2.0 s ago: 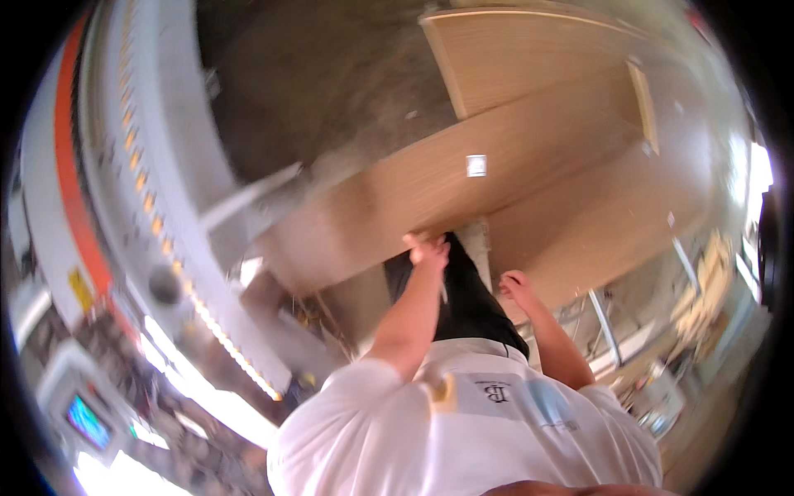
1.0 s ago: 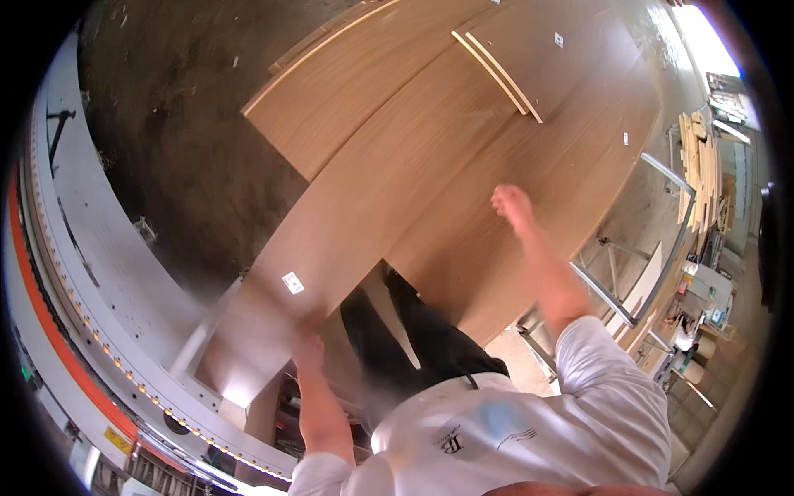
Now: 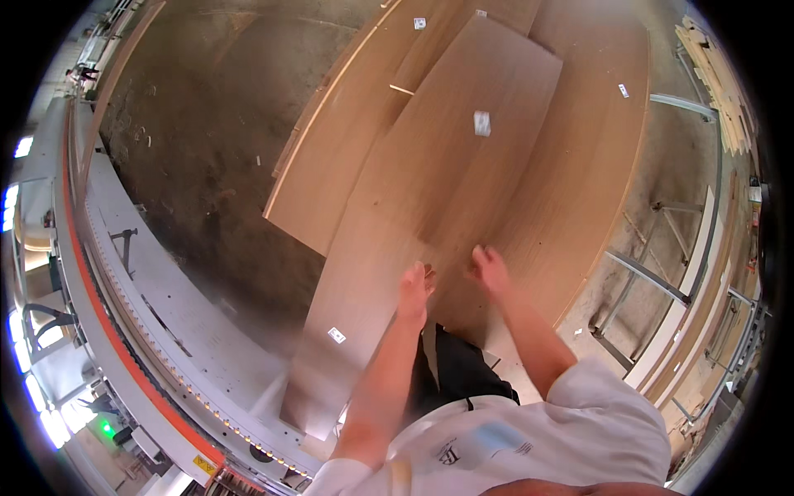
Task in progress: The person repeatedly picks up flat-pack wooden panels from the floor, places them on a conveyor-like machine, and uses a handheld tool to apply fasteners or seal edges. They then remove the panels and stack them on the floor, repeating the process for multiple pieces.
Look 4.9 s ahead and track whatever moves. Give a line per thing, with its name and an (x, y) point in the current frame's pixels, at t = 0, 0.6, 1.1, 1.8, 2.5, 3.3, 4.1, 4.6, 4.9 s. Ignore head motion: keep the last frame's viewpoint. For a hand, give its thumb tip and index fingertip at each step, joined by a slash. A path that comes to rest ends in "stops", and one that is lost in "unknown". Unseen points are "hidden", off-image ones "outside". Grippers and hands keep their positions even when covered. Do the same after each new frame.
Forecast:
short brown wooden panel with label: (471, 139) (357, 377) (301, 485) outside (261, 478) (120, 297) stops
short brown wooden panel with label: (428, 52) (428, 52) (428, 52) (428, 52) (428, 52) (428, 52) (428, 52) (450, 43) (455, 46)
left hand: (415, 269)/(423, 268) (322, 398)/(337, 402) (302, 469)/(317, 466) (322, 477)/(313, 488) (295, 460)/(288, 463) unknown
right hand: (477, 250)/(476, 250) (488, 251)/(486, 257) (482, 291)/(470, 287) (378, 426)/(387, 416) (324, 416)/(335, 406) (461, 373)/(469, 357) (481, 250)/(484, 248) (489, 115)/(497, 121) (490, 118)/(492, 124)

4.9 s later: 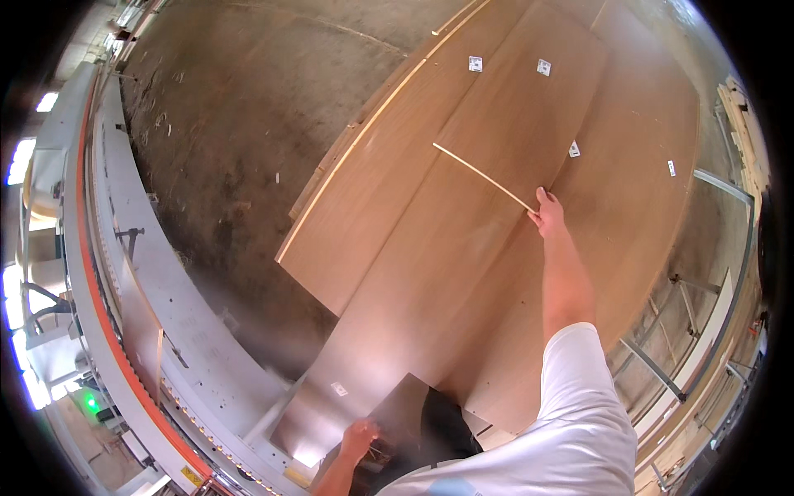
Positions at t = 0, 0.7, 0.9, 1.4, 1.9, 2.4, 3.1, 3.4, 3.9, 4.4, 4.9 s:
short brown wooden panel with label: (521, 109) (386, 371) (331, 446) outside outside outside outside outside outside stops
left hand: (375, 427)/(376, 422) (344, 397)/(352, 391) (314, 438)/(324, 433) outside outside outside outside outside outside outside outside
right hand: (538, 188)/(537, 192) (475, 346)/(467, 348) (492, 336)/(485, 337) (446, 432)/(441, 420) (388, 488)/(395, 478) (391, 486)/(396, 477) (381, 484)/(388, 475) (372, 489)/(379, 481) (375, 477)/(380, 473) (373, 478)/(377, 470) (368, 476)/(375, 466)

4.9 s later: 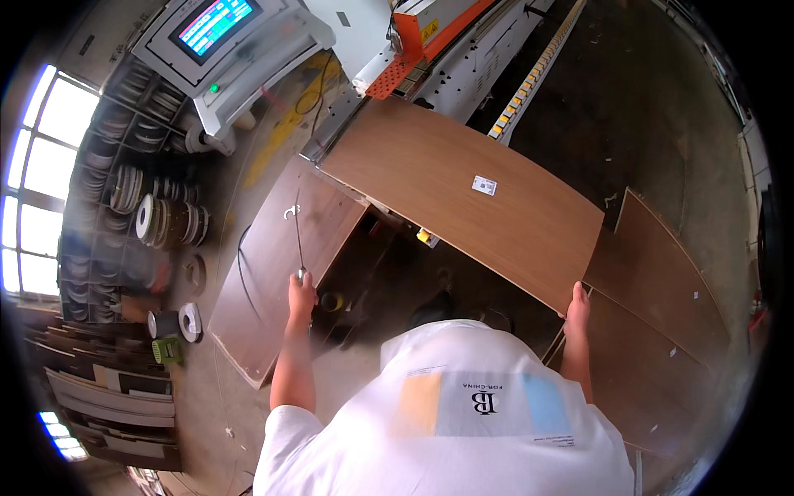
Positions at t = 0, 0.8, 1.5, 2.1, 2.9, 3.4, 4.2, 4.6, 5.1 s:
short brown wooden panel with label: (469, 192) (462, 180) (476, 122) (649, 141) (649, 141) (649, 141) (649, 141) (649, 141) hidden
air blow gun with long nozzle: (301, 264) (383, 242) (407, 164) (458, 203) (550, 329) (494, 296) (256, 141) (263, 112) (282, 105)
left hand: (310, 272)/(308, 278) (397, 260)/(396, 255) (424, 184)/(421, 174) (445, 220)/(435, 212) (526, 322)/(514, 307) (471, 295)/(460, 280) (278, 140)/(273, 137) (279, 113)/(280, 118) (466, 209)/(471, 207)
right hand: (579, 281)/(571, 284) (553, 292)/(549, 298) (566, 252)/(569, 260) (572, 268)/(573, 269) (515, 376)/(506, 380) (498, 392)/(497, 394) (519, 282)/(518, 284) (517, 327)/(515, 330) (505, 356)/(503, 358)

